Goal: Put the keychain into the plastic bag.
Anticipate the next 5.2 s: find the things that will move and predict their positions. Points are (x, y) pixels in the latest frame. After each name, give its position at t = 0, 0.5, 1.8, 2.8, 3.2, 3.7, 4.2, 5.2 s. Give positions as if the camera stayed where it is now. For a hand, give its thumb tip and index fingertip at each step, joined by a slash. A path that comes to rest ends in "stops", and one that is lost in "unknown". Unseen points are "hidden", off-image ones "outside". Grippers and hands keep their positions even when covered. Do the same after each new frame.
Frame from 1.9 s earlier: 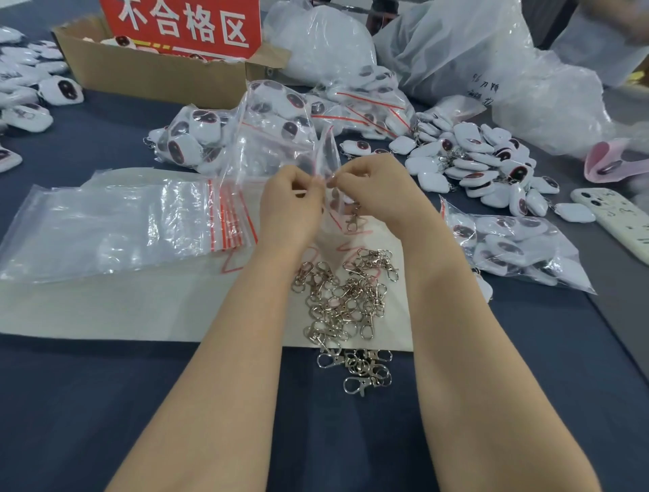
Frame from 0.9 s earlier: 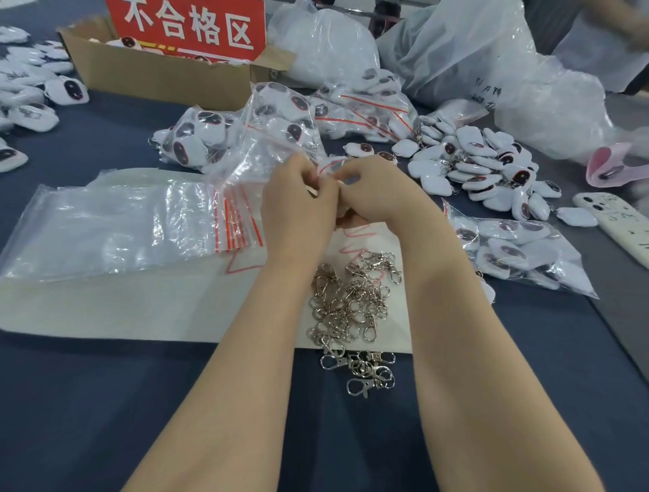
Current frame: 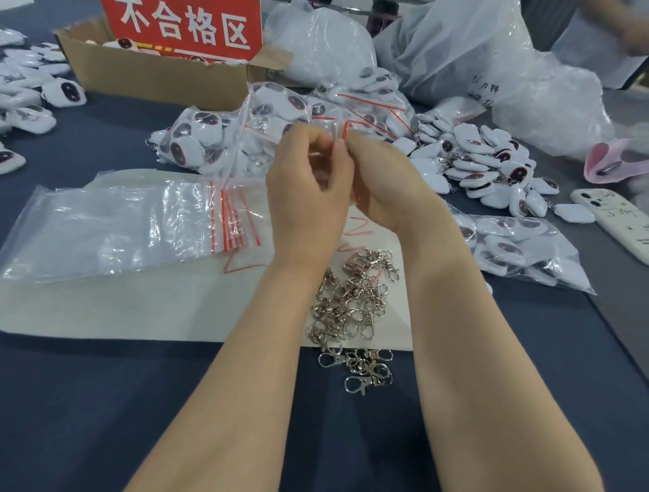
clear zip bag with red seal: (289, 157) (308, 172) (282, 211) (282, 211) (281, 211) (281, 211) (277, 211) (273, 209)
white robot-face keychain: (436, 183) hidden (437, 183) (376, 176) (367, 177) (365, 175) (355, 144) (293, 194)
left hand: (336, 141)/(332, 148) (265, 144)/(277, 140) (352, 213)/(329, 198) (352, 214)/(331, 202) (347, 212)/(331, 206) (349, 210)/(333, 209) (340, 212)/(328, 223) (341, 168)/(334, 179)
right hand: (339, 131)/(309, 158) (366, 124)/(335, 154) (396, 182)/(427, 187) (367, 170)/(364, 168) (367, 166)/(354, 166) (357, 186)/(346, 167) (350, 146)/(354, 144) (323, 190)/(310, 197)

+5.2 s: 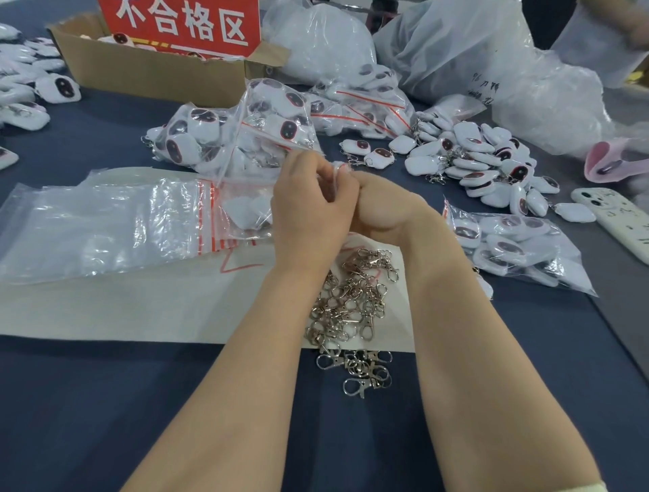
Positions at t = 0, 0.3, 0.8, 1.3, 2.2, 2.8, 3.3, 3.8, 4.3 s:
white robot-face keychain: (292, 192) (274, 207) stops
white robot-face keychain: (379, 158) (379, 158) (379, 158) (372, 157) (374, 167) (392, 150) (380, 169) (371, 167) (370, 168)
left hand: (341, 166)/(333, 177) (344, 196)/(334, 211) stops
right hand: (322, 188)/(310, 195) (386, 177)/(374, 169) (355, 175)/(364, 170) (373, 160)/(364, 182) (388, 160)/(387, 162) (400, 143)/(407, 144) (370, 166)/(374, 163) (361, 164)/(362, 161) (368, 168)/(360, 160)

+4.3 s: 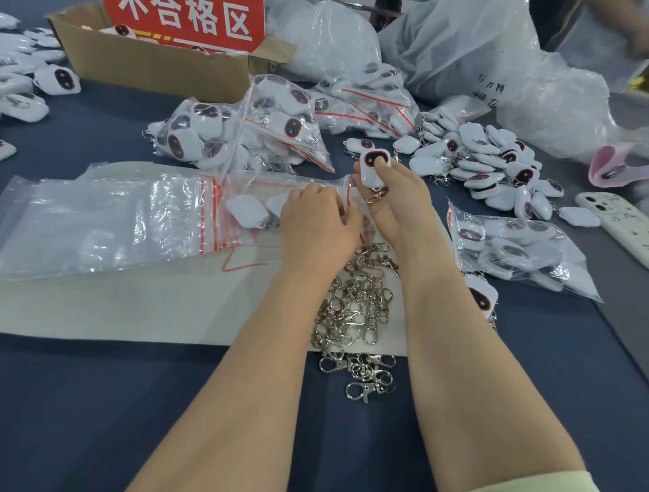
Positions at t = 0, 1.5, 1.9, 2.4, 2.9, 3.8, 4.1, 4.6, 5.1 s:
white robot-face keychain: (375, 167) (271, 193) (264, 194) stops
white robot-face keychain: (358, 145) (358, 145) (358, 145) (360, 141) (365, 142) (373, 143) (376, 137) (377, 166) (365, 162)
left hand: (351, 199)/(340, 213) (347, 197)/(341, 217) (344, 195)/(334, 209) (339, 198)/(335, 208) (331, 196)/(331, 212) (341, 195)/(337, 208) stops
right hand: (372, 168)/(365, 159) (386, 170)/(370, 172) (343, 173)/(337, 157) (349, 161)/(354, 145) (349, 155)/(356, 136) (351, 145)/(356, 151) (377, 137)/(385, 136) (370, 155)/(368, 157) (361, 157)/(357, 150)

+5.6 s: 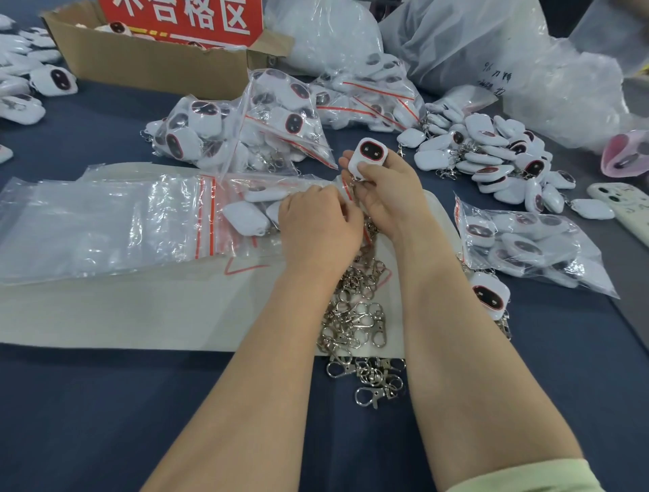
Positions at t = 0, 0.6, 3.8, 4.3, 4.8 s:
white robot-face keychain: (367, 158) (350, 163) (313, 200) stops
bunch of white robot-face keychains: (473, 146) (473, 146) hidden hidden (450, 175)
left hand: (349, 193)/(344, 205) (336, 177)/(337, 189) unknown
right hand: (357, 168)/(354, 150) (343, 164)/(360, 168) unknown

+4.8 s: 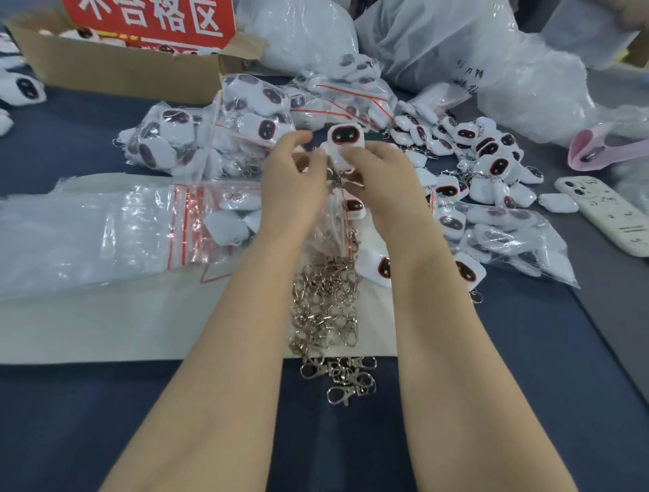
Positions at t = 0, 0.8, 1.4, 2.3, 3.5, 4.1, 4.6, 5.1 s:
white robot-face keychain: (346, 145) (373, 175) (373, 176) (372, 176) (362, 170) (357, 169) (355, 169) (348, 168)
left hand: (320, 148)/(317, 132) (339, 222)/(339, 187) (311, 192)/(289, 170) (339, 185)/(314, 175) (338, 205)/(317, 205) stops
right hand: (352, 144)/(348, 152) (362, 172)/(364, 177) (362, 172)/(365, 174) (364, 172)/(364, 174) (349, 165)/(347, 169) (358, 160)/(346, 161) (343, 163)/(340, 163) (345, 166)/(331, 159)

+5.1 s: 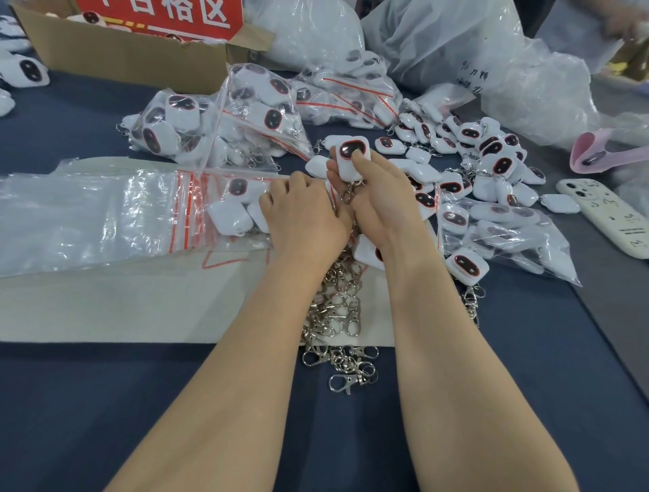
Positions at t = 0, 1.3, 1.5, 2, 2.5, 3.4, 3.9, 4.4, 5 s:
clear zip bag with red seal: (266, 210) (263, 208) (263, 207) (263, 209) (264, 209) (264, 210) (263, 210) (254, 203) (265, 208)
white robot-face keychain: hidden (350, 193) (352, 190) (372, 150) (366, 161) (356, 159) (371, 148) (337, 144) (244, 215)
left hand: (340, 196)/(319, 195) (330, 166)/(322, 180) (335, 170)/(326, 187) (335, 175)/(324, 191) (337, 173)/(326, 190) (335, 175)/(324, 191) (334, 174)/(324, 190) (312, 137)/(311, 149) (342, 163)/(330, 178)
right hand: (350, 157)/(337, 150) (366, 168)/(363, 170) (349, 193)/(366, 189) (382, 138)/(376, 141) (353, 155)/(351, 158) (350, 164)/(342, 150) (365, 147)/(367, 146) (322, 148)/(351, 141) (393, 171)/(394, 162)

